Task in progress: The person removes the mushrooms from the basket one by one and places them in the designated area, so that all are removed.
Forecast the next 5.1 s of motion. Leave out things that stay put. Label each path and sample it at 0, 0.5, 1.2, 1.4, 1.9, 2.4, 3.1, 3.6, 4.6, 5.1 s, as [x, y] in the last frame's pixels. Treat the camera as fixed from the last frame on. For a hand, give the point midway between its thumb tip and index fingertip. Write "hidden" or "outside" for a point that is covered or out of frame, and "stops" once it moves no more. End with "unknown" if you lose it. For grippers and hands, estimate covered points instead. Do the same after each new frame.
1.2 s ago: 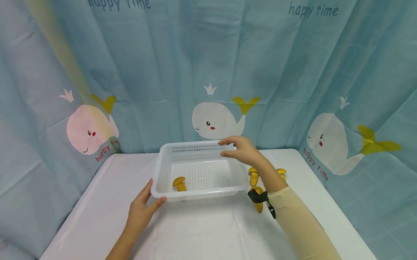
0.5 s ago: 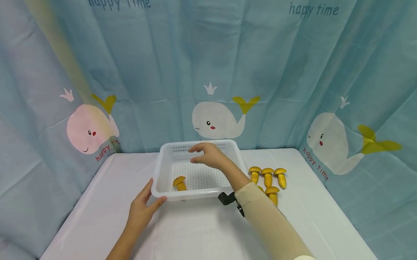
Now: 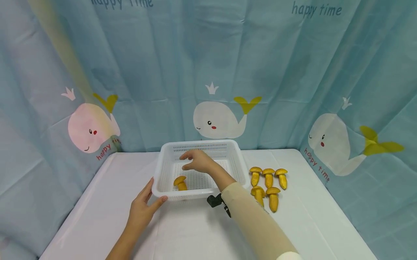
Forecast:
yellow toy mushroom: [181, 183] [181, 183] [181, 183] [181, 183] [181, 183] [180, 178] [188, 170] [198, 168] [225, 169] [241, 172]
right hand: [175, 165] [172, 172] [175, 180] [175, 180] [175, 180] [173, 172] [183, 163] [194, 161] [223, 161] [240, 165]

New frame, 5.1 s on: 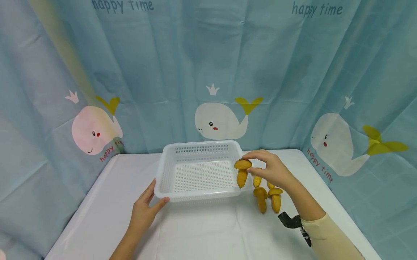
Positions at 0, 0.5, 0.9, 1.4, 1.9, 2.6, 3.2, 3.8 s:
yellow toy mushroom: [242, 173] [260, 177] [273, 181] [285, 187] [291, 194] [293, 200] stops
right hand: [241, 166] [261, 170] [274, 174] [285, 180] [291, 186] [291, 192] stops

